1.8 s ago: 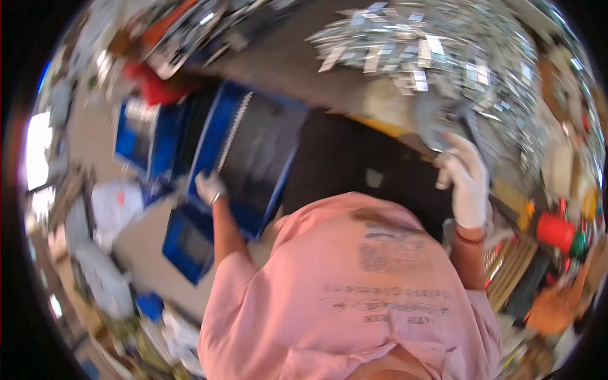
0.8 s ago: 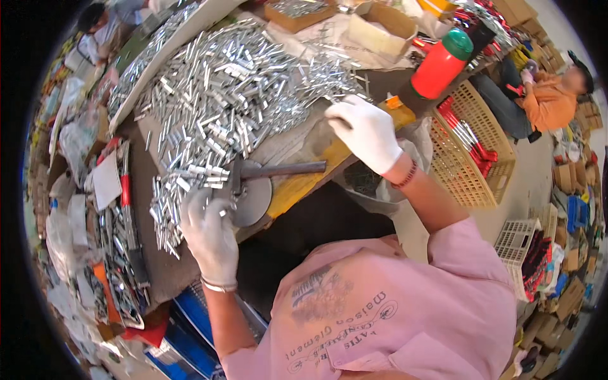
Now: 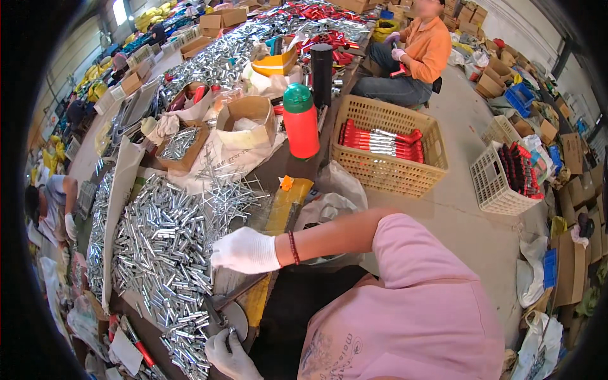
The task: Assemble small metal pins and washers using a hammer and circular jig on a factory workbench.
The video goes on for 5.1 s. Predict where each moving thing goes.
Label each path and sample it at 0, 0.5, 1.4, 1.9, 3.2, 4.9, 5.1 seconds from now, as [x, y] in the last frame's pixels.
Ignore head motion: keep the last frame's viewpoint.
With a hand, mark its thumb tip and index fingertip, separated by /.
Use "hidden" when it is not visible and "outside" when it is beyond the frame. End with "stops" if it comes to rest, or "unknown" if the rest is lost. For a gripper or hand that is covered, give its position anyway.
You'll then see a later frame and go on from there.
hammer with dark handle: [237, 291] [237, 291] [237, 291] [237, 291] [237, 291] [237, 312] [230, 314]
thin metal rod: [213, 273] [214, 289] [240, 322] [239, 323] [240, 319] stops
right hand: [225, 267]/[223, 265] [230, 287]/[227, 285] [244, 310]/[243, 310] [238, 317]/[239, 315] [232, 306]/[215, 310] [255, 299]/[234, 314] [252, 302]/[230, 318]

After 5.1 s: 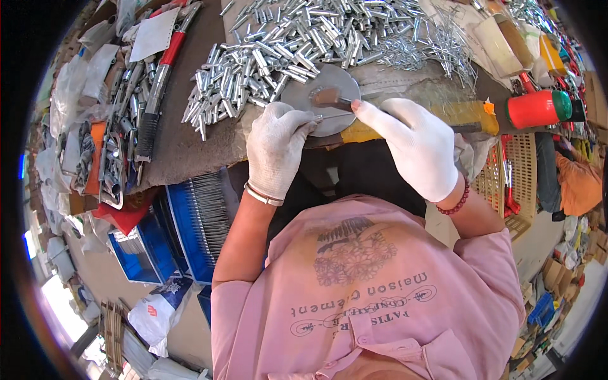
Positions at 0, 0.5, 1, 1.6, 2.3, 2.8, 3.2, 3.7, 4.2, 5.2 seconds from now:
hammer with dark handle: [351, 105] [347, 115] [357, 91] stops
silver metal sleeve: [315, 119] [312, 119] [311, 125] [306, 133] [217, 255] hidden hidden hidden hidden hidden
thin metal rod: [335, 116] [334, 120] [335, 127] [323, 163] [231, 254] hidden hidden hidden hidden hidden
silver metal sleeve: hidden hidden hidden hidden hidden hidden hidden [223, 59] [312, 120] [307, 126]
thin metal rod: hidden hidden hidden hidden hidden hidden hidden hidden [443, 74] [329, 121]
left hand: [312, 126]/[309, 118] [311, 125]/[308, 118] [308, 131]/[305, 121] [305, 154]/[289, 128] [223, 249]/[215, 251] [212, 254]/[211, 255] [193, 161]/[179, 154] [230, 70]/[219, 47] [305, 125]/[305, 112] [307, 127]/[305, 123]
right hand: [386, 126]/[352, 109] [382, 132]/[355, 116] [356, 132]/[361, 124] [332, 183]/[327, 175] [350, 117]/[339, 93] [350, 123]/[337, 101] [346, 134]/[332, 118] [394, 125]/[388, 109] [449, 83]/[454, 85] [355, 119]/[347, 116]

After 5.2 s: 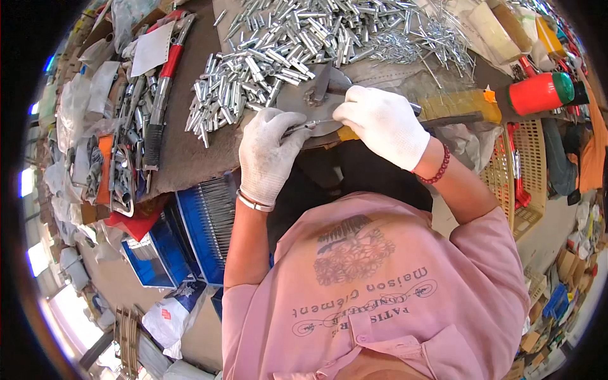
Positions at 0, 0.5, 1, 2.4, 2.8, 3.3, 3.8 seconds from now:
hammer with dark handle: [344, 86] [344, 86] [344, 86] [344, 86] [351, 88] [340, 109] [354, 88]
thin metal rod: [326, 121] [326, 119] [322, 123] [326, 118] [341, 115] [330, 120] [332, 138]
right hand: [351, 117]/[343, 114] [348, 115]/[346, 113] [343, 116]/[336, 114] [325, 117]/[323, 115] [368, 98]/[357, 78] [364, 124]/[342, 105] [349, 148]/[350, 139]

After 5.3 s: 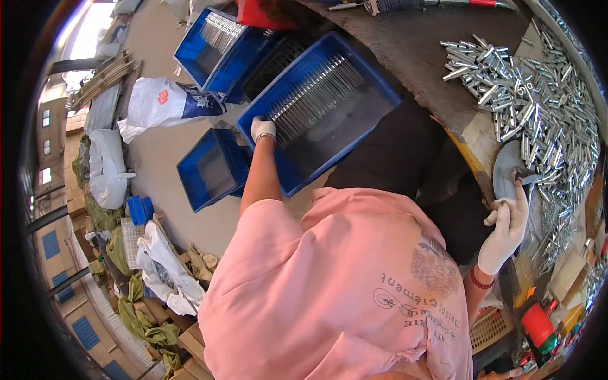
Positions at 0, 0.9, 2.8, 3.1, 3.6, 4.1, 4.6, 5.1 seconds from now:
hammer with dark handle: [525, 188] [525, 188] [525, 188] [525, 188] [525, 188] [525, 188] [525, 188] [525, 201]
thin metal rod: hidden hidden [496, 186] [498, 186] [504, 198] [500, 190] [504, 195] [507, 201]
left hand: [269, 120]/[266, 115] [505, 133]/[519, 122] [490, 173]/[495, 171] [489, 173]/[495, 171] [488, 178]/[494, 173] stops
right hand: [505, 204]/[517, 183] [490, 219]/[496, 207] [505, 198]/[505, 199] [503, 194]/[504, 192] [537, 218]/[538, 221] [512, 199]/[513, 197] [500, 191]/[501, 194] [519, 219]/[532, 208]

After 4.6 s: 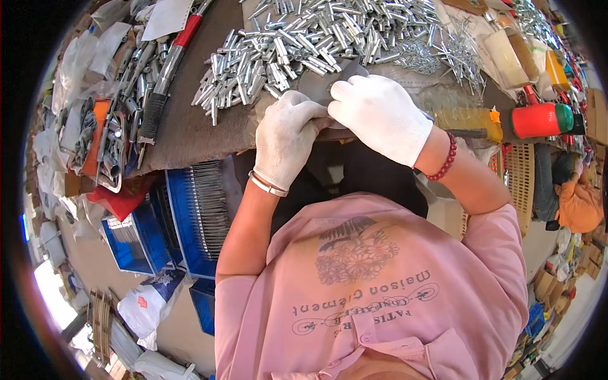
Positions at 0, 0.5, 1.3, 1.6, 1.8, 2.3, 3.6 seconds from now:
hammer with dark handle: [355, 72] [375, 88] [372, 87] [382, 89] stops
silver metal sleeve: [324, 116] [329, 115] [326, 118] [327, 118] [329, 119] [263, 134] hidden
thin metal rod: [353, 113] [360, 112] [355, 115] [347, 140] [343, 148] [288, 176] hidden
left hand: [322, 121]/[321, 117] [326, 120]/[322, 116] [322, 124]/[320, 116] [313, 125]/[312, 109] [316, 138]/[309, 110] [273, 154]/[251, 134] [162, 208]/[160, 206]
right hand: [346, 116]/[350, 116] [394, 102]/[389, 82] [380, 116]/[378, 98] [359, 155]/[356, 144] [352, 168]/[347, 162] [351, 148]/[338, 115] [358, 123]/[344, 104]

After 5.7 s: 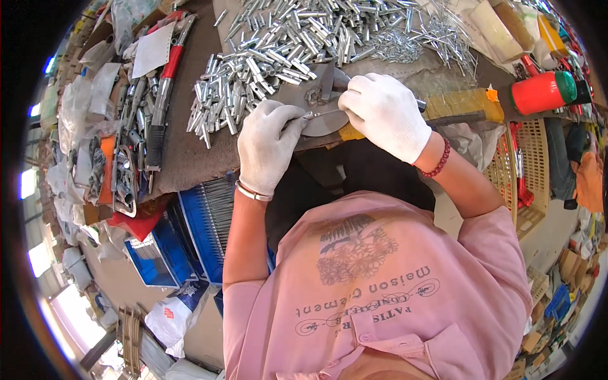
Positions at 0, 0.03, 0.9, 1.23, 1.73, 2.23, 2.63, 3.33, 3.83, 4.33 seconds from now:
hammer with dark handle: [344, 83] [344, 83] [344, 83] [344, 83] [344, 83] [344, 83] [344, 83] [344, 83] [344, 83] [352, 93]
thin metal rod: [329, 112] [329, 112] [326, 118] [338, 114] [339, 114] [333, 117] [333, 116] [332, 114] [335, 113] [342, 105]
right hand: [354, 107]/[352, 107] [354, 107]/[352, 107] [344, 112]/[344, 109] [404, 65]/[404, 62] [394, 57]/[394, 55] [330, 113]/[328, 107] [329, 114]/[326, 110] [330, 113]/[329, 111] [359, 95]/[350, 81] [377, 104]/[357, 79]

